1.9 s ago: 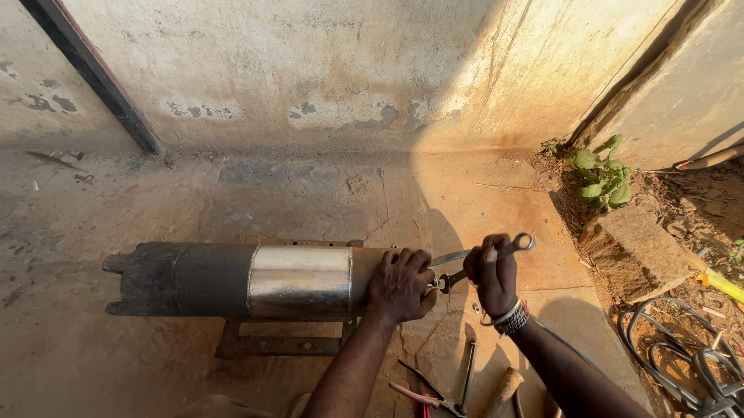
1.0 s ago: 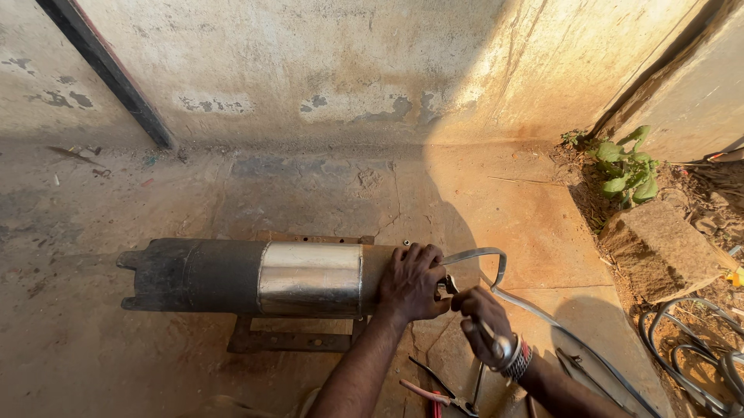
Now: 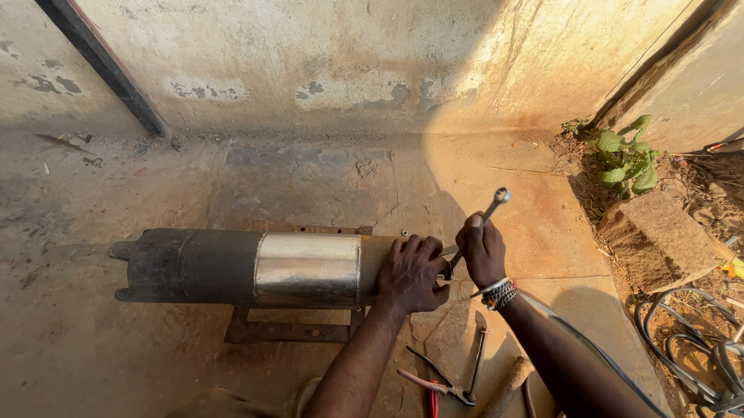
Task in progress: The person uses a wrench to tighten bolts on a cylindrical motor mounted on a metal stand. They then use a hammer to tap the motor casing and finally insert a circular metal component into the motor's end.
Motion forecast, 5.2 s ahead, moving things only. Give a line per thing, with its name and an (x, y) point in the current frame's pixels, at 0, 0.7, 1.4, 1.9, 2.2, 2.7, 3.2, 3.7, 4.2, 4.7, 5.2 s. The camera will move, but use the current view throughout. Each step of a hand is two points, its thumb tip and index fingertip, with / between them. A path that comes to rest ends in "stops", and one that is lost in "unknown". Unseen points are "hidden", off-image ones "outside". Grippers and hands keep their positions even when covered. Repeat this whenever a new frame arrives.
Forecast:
steel combination wrench: (474, 232) (470, 221) (445, 236) (464, 332) (504, 237) (446, 224) (453, 321) (481, 212) (454, 224) (486, 219) (453, 226)
right hand: (470, 221)/(461, 241) (478, 181)/(473, 204) (428, 209)/(433, 223) (448, 366)/(458, 356) (511, 217)/(498, 229) (439, 191)/(438, 206) (442, 365)/(447, 351) (489, 179)/(485, 192) (450, 198)/(452, 213) (494, 184)/(491, 203) (448, 190)/(450, 209)

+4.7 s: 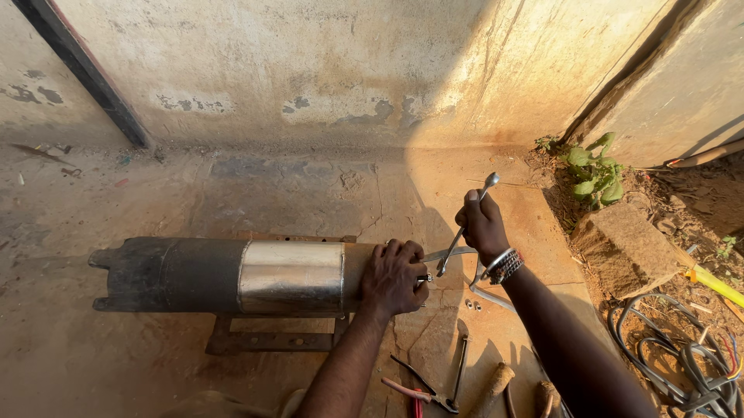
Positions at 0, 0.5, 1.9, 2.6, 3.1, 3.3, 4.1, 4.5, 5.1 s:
steel combination wrench: (466, 224) (435, 232) (480, 341) (478, 304) (437, 306) (437, 297) (427, 387) (468, 329) (477, 306)
flat grey power cable: (500, 301) (500, 301) (500, 301) (500, 301) (500, 301) (500, 301) (548, 319) (542, 321) (542, 321)
left hand: (421, 289)/(419, 279) (423, 288)/(421, 277) (427, 289)/(421, 282) (426, 289)/(425, 284) (425, 288)/(423, 281) (426, 288)/(422, 279) (460, 290)/(444, 265) (399, 284)/(392, 234) (405, 292)/(393, 235)
right hand: (473, 191)/(470, 209) (430, 198)/(432, 215) (463, 301)/(467, 317) (446, 294)/(458, 301) (429, 307)/(431, 308) (431, 292)/(433, 292) (434, 394)/(442, 393) (449, 314)/(454, 320) (448, 305)/(447, 315)

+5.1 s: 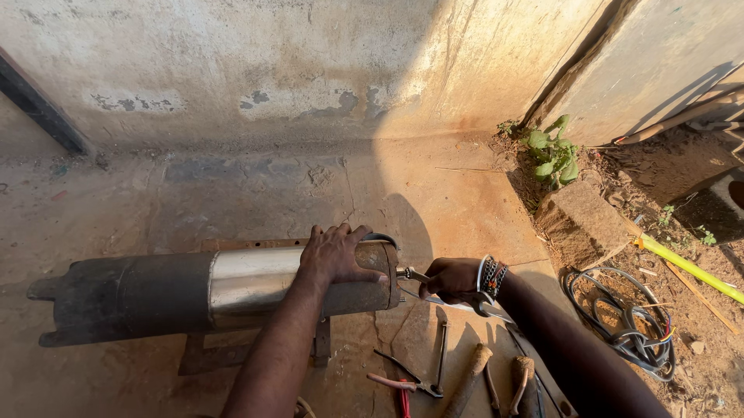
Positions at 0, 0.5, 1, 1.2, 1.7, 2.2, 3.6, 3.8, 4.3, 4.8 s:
steel combination wrench: (453, 293) (427, 321) (411, 229) (444, 277) (412, 263) (432, 313) (449, 282) (432, 332) (419, 225) (432, 332)
right hand: (425, 294)/(425, 304) (426, 349)/(426, 348) (410, 205)/(413, 198) (466, 276)/(475, 278) (407, 253)/(405, 247) (442, 352)/(446, 346) (452, 293)/(450, 285) (458, 390)/(433, 370) (432, 225)/(411, 198) (450, 364)/(434, 350)

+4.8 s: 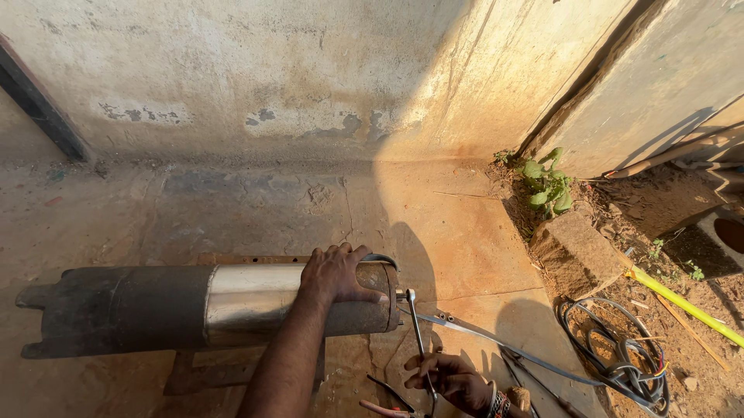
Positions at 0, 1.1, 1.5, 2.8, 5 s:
steel combination wrench: (421, 351) (434, 254) (441, 239) (420, 291) outside
cylindrical motor: (229, 304) (227, 302) (227, 303) (219, 292) (251, 332)
right hand: (438, 384)/(423, 370) (433, 264)/(440, 258) (450, 258)/(457, 259) (412, 276)/(405, 292) outside

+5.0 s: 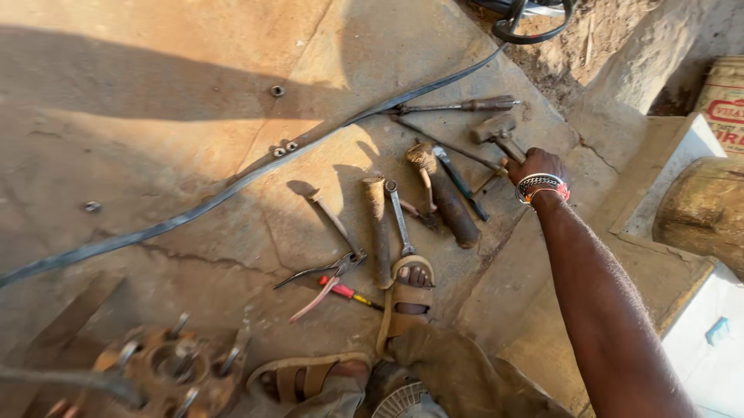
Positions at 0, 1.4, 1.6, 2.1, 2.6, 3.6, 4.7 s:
metal-handled hammer: (511, 149) outside outside outside outside outside outside
cylindrical motor: (163, 377) (131, 371) (159, 354) (164, 367) (195, 391) (203, 379) (187, 354)
right hand: (500, 160)/(519, 165) outside outside outside outside outside outside

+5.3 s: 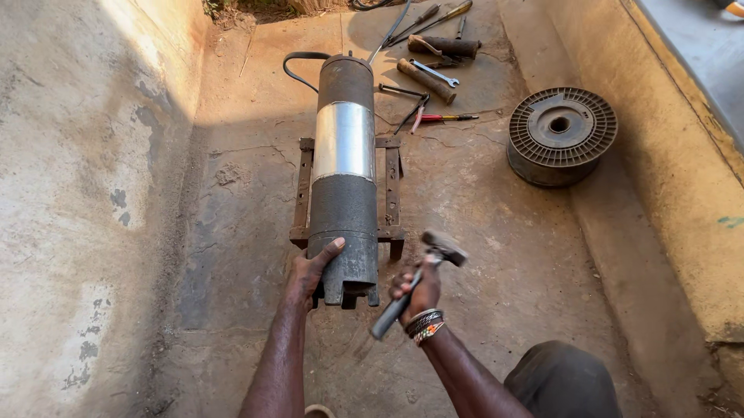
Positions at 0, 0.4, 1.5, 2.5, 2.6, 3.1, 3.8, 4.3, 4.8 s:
metal-handled hammer: (418, 282) (431, 286) (377, 226) (254, 233) (266, 231) (348, 234) (420, 305) (376, 318) (355, 335)
cylindrical motor: (344, 172) (351, 169) (335, 170) (313, 182) (316, 180) (331, 182) stops
left hand: (337, 245)/(317, 251) (340, 245)/(325, 248) (299, 261)/(325, 269) (299, 279)/(315, 280) (302, 279)/(316, 279) (311, 259)/(323, 268) (315, 254)/(316, 259) (310, 249)/(293, 249) (309, 248)/(312, 252)
right hand: (430, 254)/(415, 265) (425, 258)/(414, 269) (353, 242)/(368, 241) (241, 239)/(267, 226) (259, 237)/(282, 220) (343, 233)/(358, 235) (406, 294)/(410, 303) (366, 308)/(363, 308) (367, 308)/(365, 315)

